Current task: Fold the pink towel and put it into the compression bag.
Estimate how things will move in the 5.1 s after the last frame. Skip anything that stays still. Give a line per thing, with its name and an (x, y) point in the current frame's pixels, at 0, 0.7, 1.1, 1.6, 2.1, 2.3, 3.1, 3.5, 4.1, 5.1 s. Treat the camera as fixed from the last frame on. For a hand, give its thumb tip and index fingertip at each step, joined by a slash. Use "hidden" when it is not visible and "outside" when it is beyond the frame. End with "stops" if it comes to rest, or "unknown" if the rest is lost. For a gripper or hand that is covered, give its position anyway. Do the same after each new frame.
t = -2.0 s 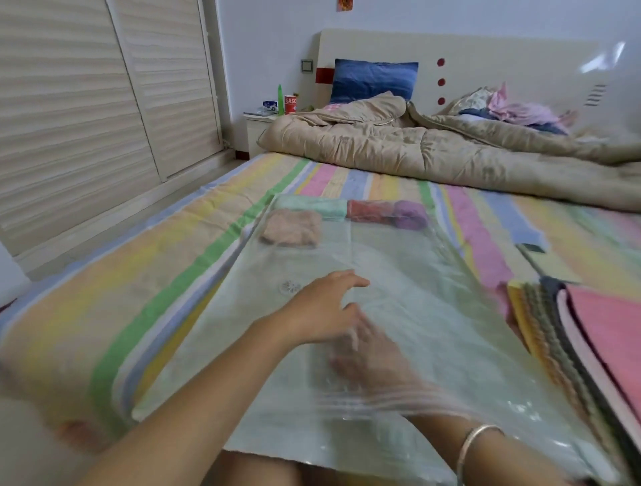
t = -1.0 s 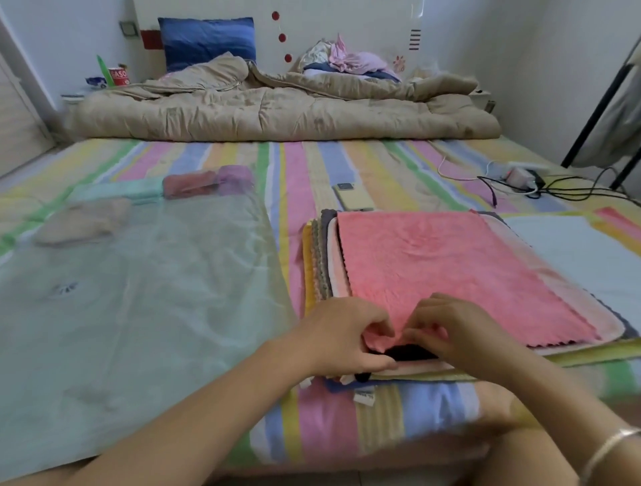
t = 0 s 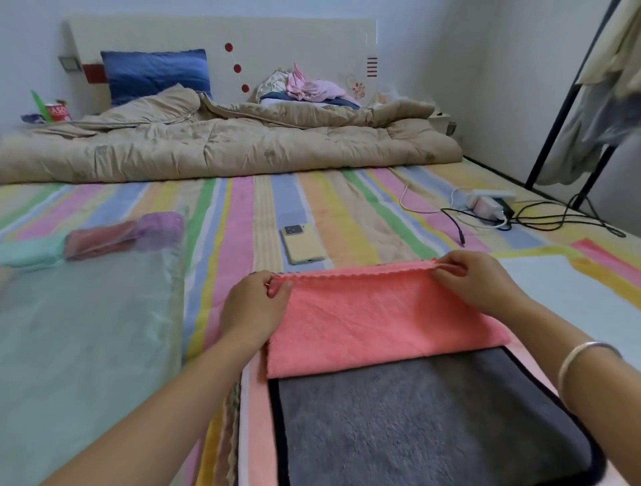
coral pink towel: (381, 321) (358, 314) (381, 305) (372, 305) (338, 294) (323, 307) (315, 311) (264, 317) outside outside
left hand: (287, 277)/(269, 298) (267, 276)/(266, 267) (375, 320)/(361, 278) (362, 317)/(318, 280) (279, 275)/(299, 301) (311, 279)/(302, 294) (293, 311)/(273, 302) (230, 302)/(251, 326) outside outside
right hand: (433, 269)/(433, 271) (393, 274)/(396, 247) (425, 287)/(434, 263) (442, 321)/(454, 291) (325, 358)/(293, 355) (365, 324)/(333, 320) (330, 295)/(363, 279) (267, 287)/(264, 268) (110, 483)/(107, 418) outside

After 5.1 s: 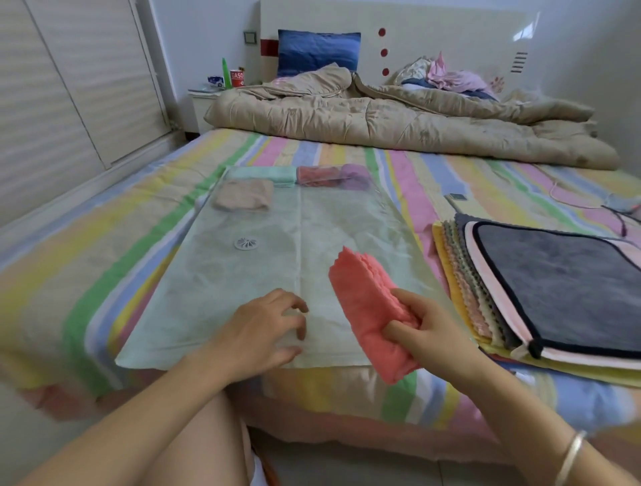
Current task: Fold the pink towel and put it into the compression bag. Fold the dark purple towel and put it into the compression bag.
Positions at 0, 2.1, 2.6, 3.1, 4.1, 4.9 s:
coral pink towel: (373, 313) hidden (301, 200) (300, 192) stops
purple and grey towel with black trim: (566, 286) (566, 286) (566, 286) (566, 286) (566, 286) (610, 286)
left hand: (299, 349)/(298, 337) (256, 200)/(250, 200) (253, 216)/(252, 200) (250, 215)/(248, 210) (510, 308)/(519, 305) (555, 317)/(553, 298)

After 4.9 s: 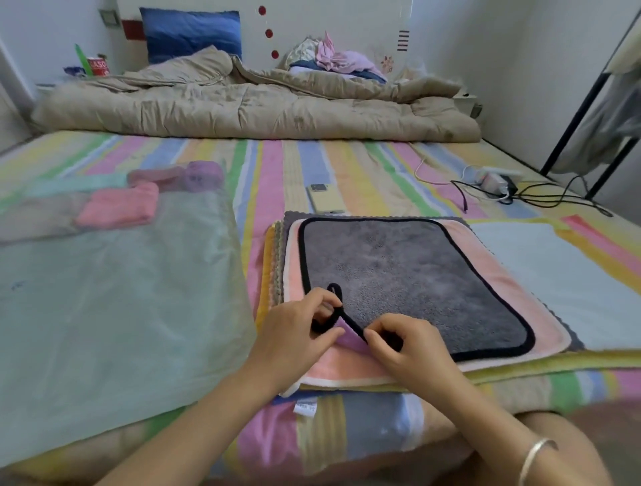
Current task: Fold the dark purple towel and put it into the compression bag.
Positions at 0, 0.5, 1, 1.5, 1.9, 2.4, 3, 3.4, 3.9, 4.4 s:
purple and grey towel with black trim: (406, 281) (417, 282) (392, 267) (386, 251) (376, 252) (386, 250) (391, 248) (352, 235) (343, 241) (344, 247)
left hand: (345, 329)/(341, 307) (338, 316)/(343, 309) (329, 268)/(333, 268) (315, 219)/(308, 222) (311, 215)/(309, 197) (372, 245)/(360, 219) (359, 242)/(355, 219) (297, 215)/(317, 232) (317, 238)/(313, 233) (318, 240)/(296, 221)
right hand: (367, 333)/(366, 344) (392, 358)/(390, 342) (432, 300)/(429, 295) (430, 221)/(434, 222) (423, 223)/(431, 207) (409, 238)/(417, 221) (430, 256)/(438, 244) (344, 280)/(325, 269) (376, 236)/(377, 217) (357, 247)/(362, 252)

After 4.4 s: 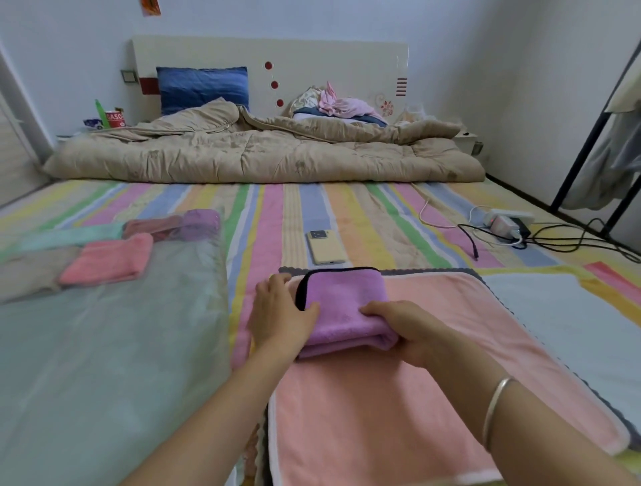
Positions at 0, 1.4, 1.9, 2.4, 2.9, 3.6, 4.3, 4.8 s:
purple and grey towel with black trim: (343, 311) (341, 356) outside outside (110, 322) (146, 310) (169, 262) (173, 254)
clear plastic compression bag: (110, 336) (110, 336) (110, 336) (114, 351) (75, 376) (77, 361) stops
left hand: (313, 301)/(290, 279) outside/(152, 457) outside/(48, 480) outside outside (20, 352)/(33, 321) (35, 356)/(42, 342) (126, 285)/(134, 264)
right hand: (357, 311)/(363, 315) (341, 378)/(359, 367) outside (21, 480)/outside (84, 320)/(124, 337) (101, 343)/(130, 307) (146, 291)/(166, 270) (155, 283)/(176, 269)

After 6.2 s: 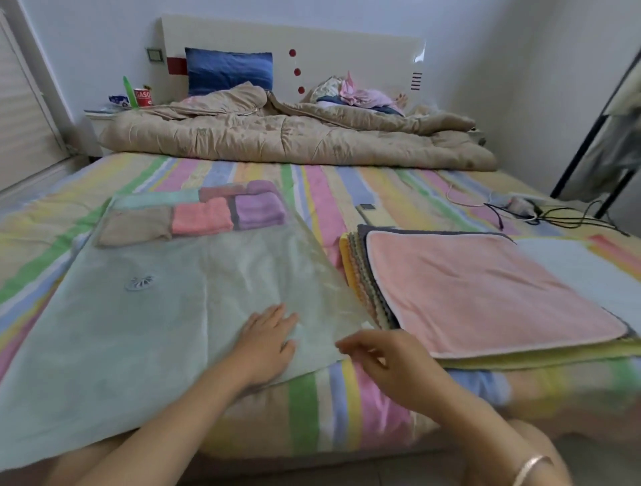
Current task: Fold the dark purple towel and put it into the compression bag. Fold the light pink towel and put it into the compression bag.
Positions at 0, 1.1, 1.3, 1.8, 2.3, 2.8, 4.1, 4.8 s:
light pink towel with white trim: (476, 286) (463, 293) (459, 293) (438, 287) (420, 286) (410, 291) (396, 281) (403, 278)
left hand: (297, 338)/(294, 314) (434, 323)/(436, 312) (423, 321)/(430, 310) (412, 328)/(417, 318) (405, 312)/(410, 310) (365, 245)/(363, 256) (367, 252)/(346, 244) (458, 261)/(439, 245)
right hand: (356, 344)/(335, 340) (422, 324)/(438, 345) (420, 336)/(437, 345) (500, 353)/(497, 345) (569, 317)/(570, 308) (536, 242)/(530, 257) (527, 243)/(532, 245) (530, 270)/(539, 257)

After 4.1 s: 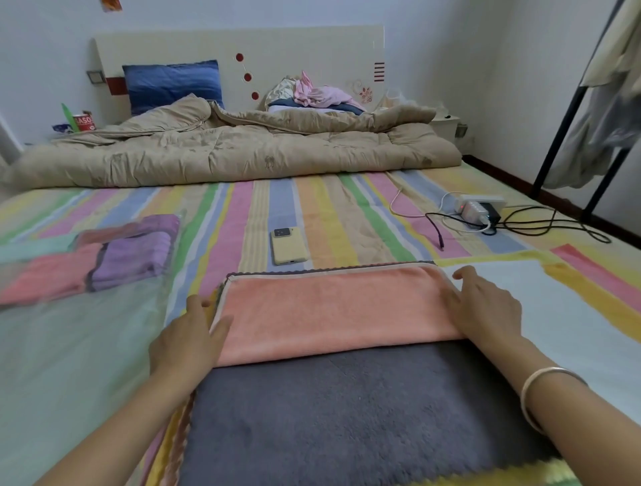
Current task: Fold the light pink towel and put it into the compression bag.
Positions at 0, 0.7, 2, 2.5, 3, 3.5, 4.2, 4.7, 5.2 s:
light pink towel with white trim: (335, 313) (343, 311) (275, 313) (288, 317) (254, 312) (237, 305) (176, 329) (12, 427) outside
left hand: (226, 313)/(201, 303) (336, 322)/(331, 291) (232, 299)/(227, 293) (286, 319)/(295, 281) (229, 289)/(249, 282) (233, 296)/(238, 301) (156, 293)/(179, 326) outside/(11, 401) outside
right hand: (449, 277)/(461, 276) (442, 325)/(462, 300) (290, 302)/(299, 274) (346, 293)/(350, 290) (266, 322)/(272, 297) (205, 313)/(210, 302) (162, 326)/(177, 325) outside/(58, 364) outside

